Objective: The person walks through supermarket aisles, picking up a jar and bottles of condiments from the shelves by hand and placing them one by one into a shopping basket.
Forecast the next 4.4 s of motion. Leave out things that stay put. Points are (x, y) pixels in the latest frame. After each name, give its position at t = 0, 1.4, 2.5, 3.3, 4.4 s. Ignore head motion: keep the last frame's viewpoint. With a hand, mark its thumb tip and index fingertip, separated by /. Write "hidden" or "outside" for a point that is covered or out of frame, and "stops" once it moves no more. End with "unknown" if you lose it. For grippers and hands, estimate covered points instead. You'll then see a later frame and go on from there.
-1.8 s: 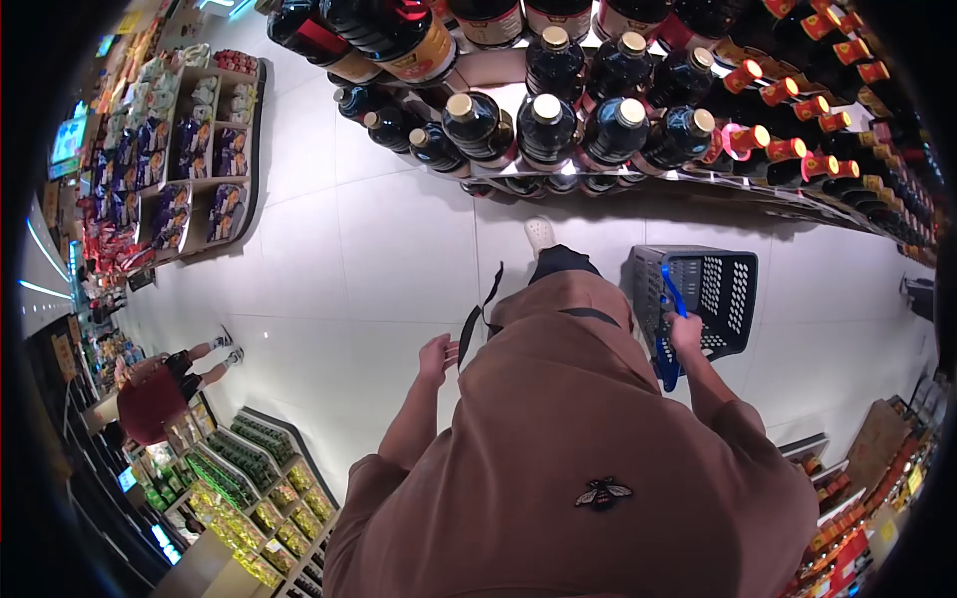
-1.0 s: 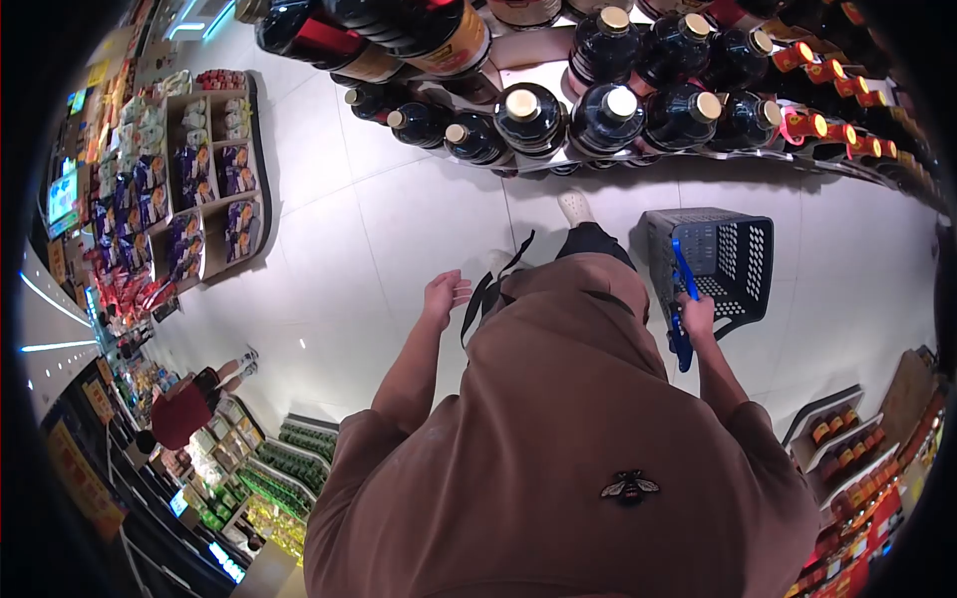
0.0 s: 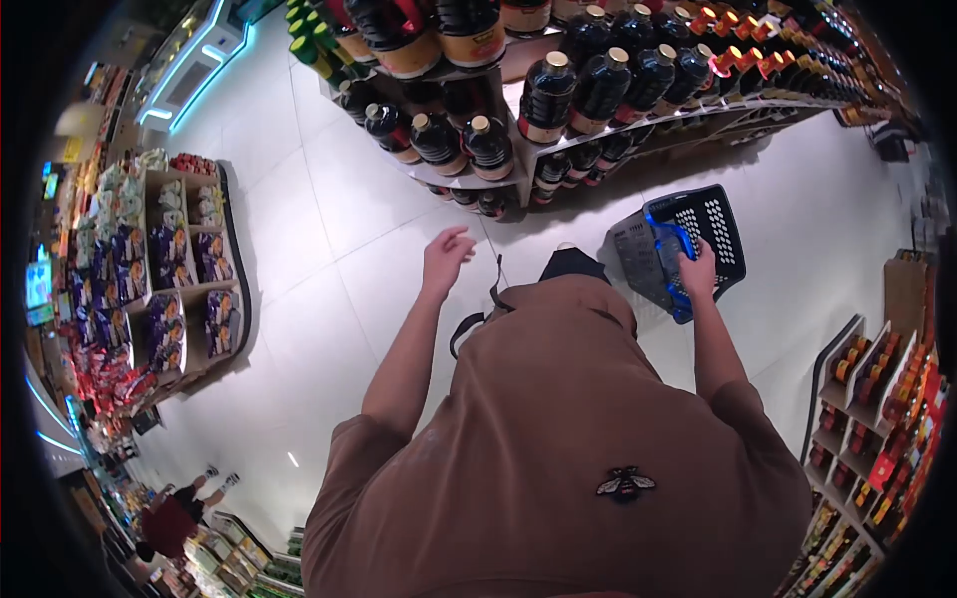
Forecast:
large soy sauce jug with red and cream label: (546, 100) (555, 157) (530, 325) (528, 334) (531, 343)
left hand: (470, 240)/(466, 229) (584, 118)/(553, 100) (472, 309)/(510, 304) (448, 331)/(497, 306) (465, 334)/(489, 318)
right hand: (682, 253)/(699, 238) (631, 153)/(602, 129) (547, 328)/(513, 338) (553, 341)/(510, 355) (558, 362)/(541, 358)

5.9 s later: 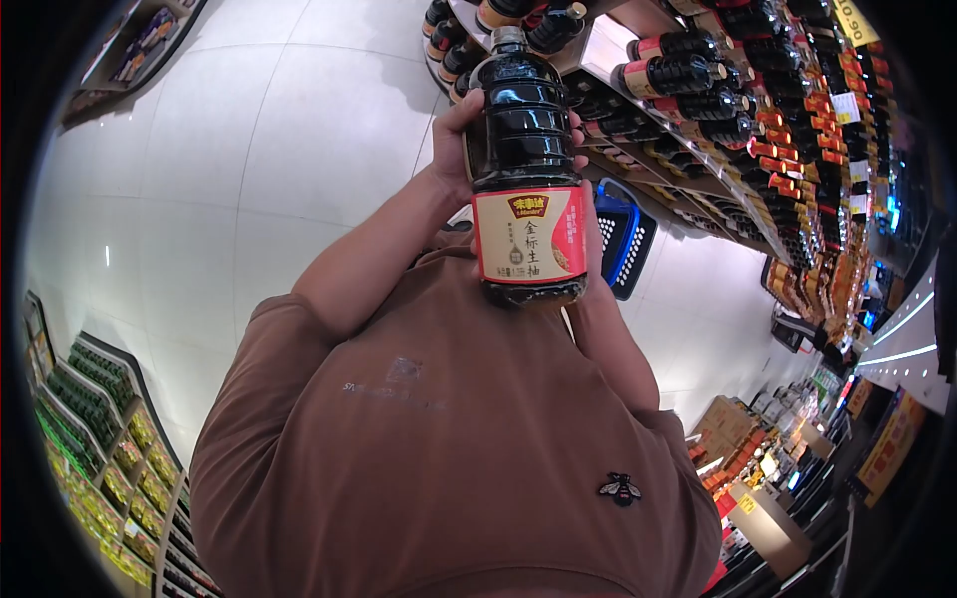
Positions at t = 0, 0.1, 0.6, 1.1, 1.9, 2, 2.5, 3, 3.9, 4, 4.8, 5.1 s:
large soy sauce jug with red and cream label: (525, 176) (519, 172) (525, 171) (516, 167) (542, 170) (545, 171) (533, 171) (519, 149) (538, 174) (535, 174) (692, 251) (713, 257)
left hand: (468, 88)/(570, 110) (466, 84)/(557, 100) (507, 98)/(543, 99) (484, 73)/(540, 92) (493, 70)/(545, 83) (496, 80)/(550, 98) (480, 74)/(574, 100) (490, 80)/(537, 92) (516, 109)/(561, 121) (511, 108)/(563, 119) (678, 273)/(703, 233) (700, 270)/(728, 256)
right hand: (578, 182)/(508, 175) (575, 182)/(521, 178) (580, 179)/(530, 176) (576, 179)/(521, 181) (612, 202)/(501, 183) (620, 202)/(496, 186) (613, 200)/(484, 190) (575, 172)/(527, 175) (595, 196)/(520, 193) (585, 195)/(535, 194) (712, 264)/(706, 240) (720, 278)/(720, 260)

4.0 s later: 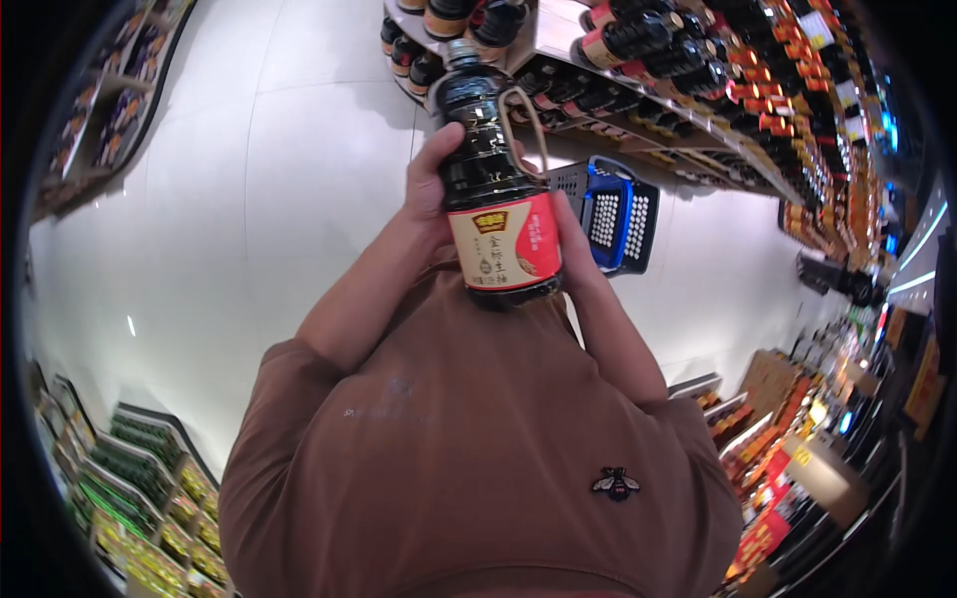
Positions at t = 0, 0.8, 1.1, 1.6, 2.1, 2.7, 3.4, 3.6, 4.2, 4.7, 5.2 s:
dark shopping basket with blue handle: (607, 218) (607, 218) (607, 218) (628, 216) (617, 216) (616, 215) (638, 212) (617, 221) (607, 218) (573, 210) (551, 190)
large soy sauce jug with red and cream label: (495, 182) (688, 220) (715, 220) (664, 219) (598, 222) (577, 226) (572, 226) (572, 226) hidden hidden hidden
left hand: (445, 126)/(508, 118) (677, 247)/(697, 198) (704, 236)/(731, 215) (657, 220)/(658, 209) (638, 209)/(644, 209) (634, 205)/(639, 207) (651, 205)/(656, 202) (640, 180)/(643, 165) (302, 293)/(304, 294) (280, 241)/(284, 239) (240, 205)/(243, 209)
right hand: (554, 190)/(505, 199) (710, 231)/(701, 205) (727, 240)/(723, 220) (667, 227)/(665, 230) (598, 222)/(602, 232) (572, 237)/(582, 229) (592, 223)/(595, 219) (618, 203)/(606, 204) (603, 214)/(600, 226) (555, 219)/(556, 226) (504, 197)/(505, 208)

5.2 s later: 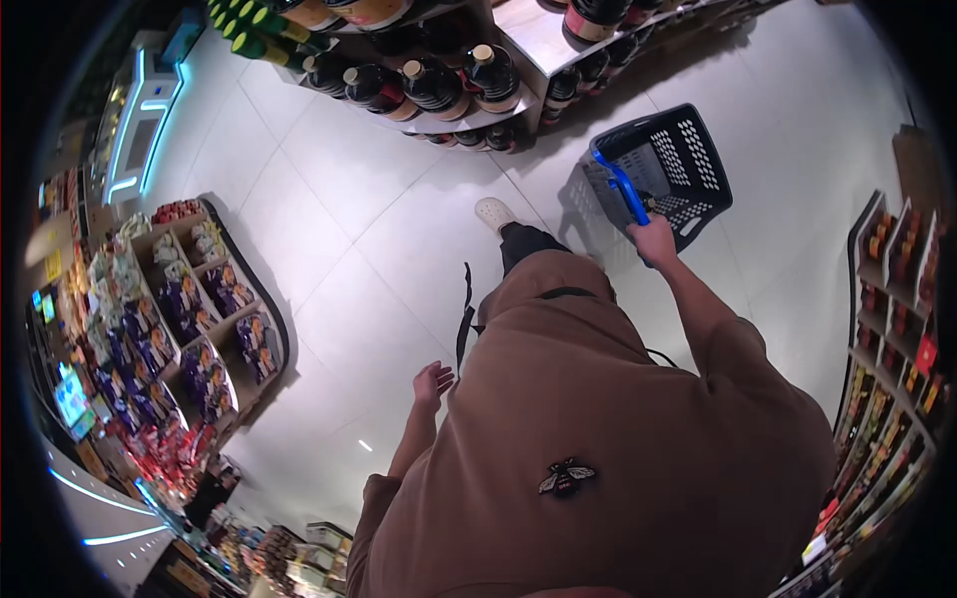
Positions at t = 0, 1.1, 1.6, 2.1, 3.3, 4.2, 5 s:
dark shopping basket with blue handle: (658, 179) (547, 217) (482, 229) (443, 225) (428, 227) stops
green oyster sauce bottle with yellow label: hidden (294, 35) (294, 35) (294, 35) (246, 102) (231, 151) (267, 174)
left hand: (436, 363)/(439, 361) (281, 309)/(288, 305) (235, 251)/(240, 247) (192, 116)/(189, 93) (128, 127)/(131, 114) (140, 120)/(147, 146) (155, 168)/(167, 209)
right hand: (632, 228)/(639, 234) (477, 256)/(481, 260) (389, 261)/(392, 267) (330, 255)/(337, 261) (154, 155)/(165, 125) (133, 197)/(146, 171) (154, 259)/(169, 227)

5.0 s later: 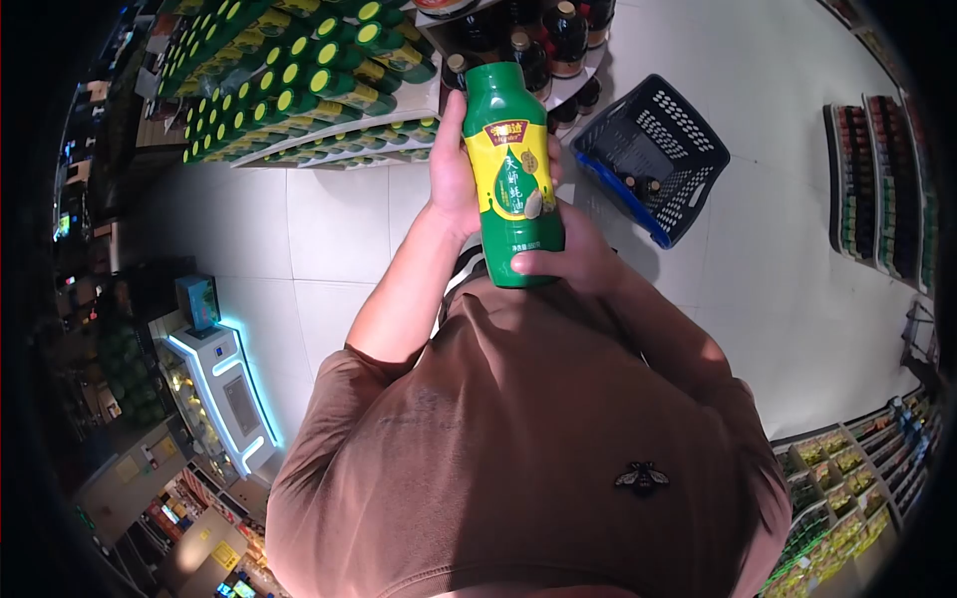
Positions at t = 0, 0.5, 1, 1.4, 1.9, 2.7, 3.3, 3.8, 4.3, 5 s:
green oyster sauce bottle with yellow label: (513, 175) (559, 207) (551, 200) (514, 188) (476, 182) (452, 186) (478, 196) (475, 204) (470, 209) (468, 217)
left hand: (450, 93)/(544, 109) (544, 122)/(628, 153) (508, 131)/(604, 154) (394, 142)/(488, 146) (316, 169)/(365, 165) (287, 204)/(329, 193) (284, 215)/(337, 191) (289, 222)/(349, 202) (289, 224)/(329, 224) (284, 231)/(329, 232)
right hand: (517, 263)/(504, 209) (609, 289)/(583, 244) (588, 303)/(565, 249) (486, 310)/(476, 241) (383, 335)/(386, 250) (362, 323)/(366, 235) (365, 332)/(358, 281) (375, 324)/(356, 294) (366, 335)/(348, 299) (372, 336)/(350, 303)

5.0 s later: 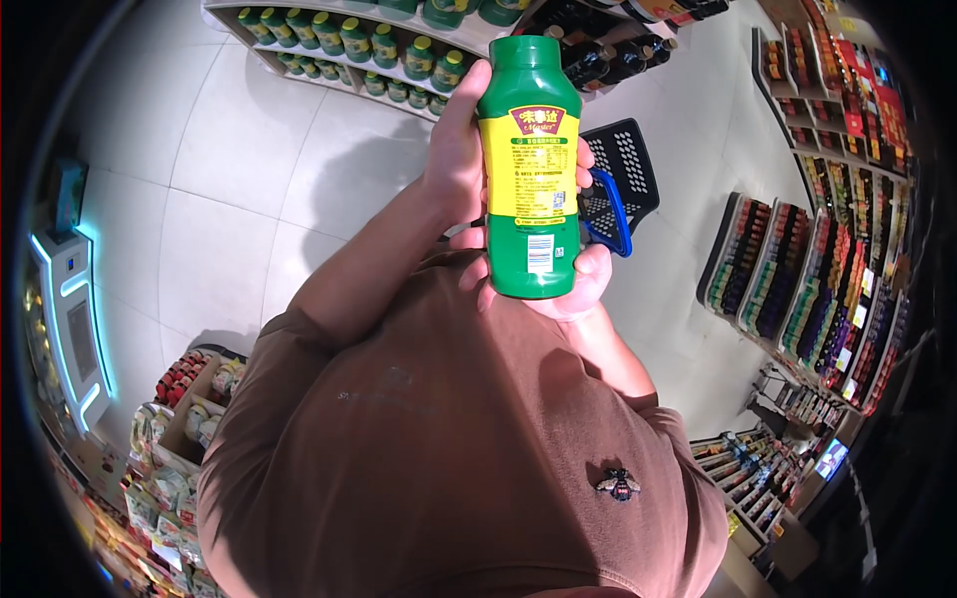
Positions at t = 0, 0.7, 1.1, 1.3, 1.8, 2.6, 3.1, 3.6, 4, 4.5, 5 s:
dark shopping basket with blue handle: (616, 182) (616, 182) (616, 182) (616, 182) (616, 182) (620, 180) (616, 173) (613, 171) (622, 171) (617, 187) (601, 212)
green oyster sauce bottle with yellow label: (531, 169) (535, 171) (564, 171) (609, 163) (699, 178) (606, 204) (572, 205) (572, 206) (612, 186) hidden hidden
left hand: (472, 59)/(578, 113) (474, 64)/(588, 108) (541, 83)/(611, 112) (650, 138)/(654, 122) (690, 192)/(714, 181) (637, 192)/(640, 188) (630, 188)/(635, 188) (628, 186)/(635, 185) (642, 182)/(649, 166) (496, 356)/(493, 352) (568, 449)/(569, 446)
right hand: (595, 255)/(483, 201) (599, 257)/(488, 201) (625, 246)/(519, 200) (620, 214)/(577, 198) (723, 196)/(705, 187) (611, 199)/(603, 207) (571, 197)/(569, 206) (573, 202)/(568, 211) (609, 196)/(602, 195) (617, 234)/(617, 235) (606, 234)/(611, 241)

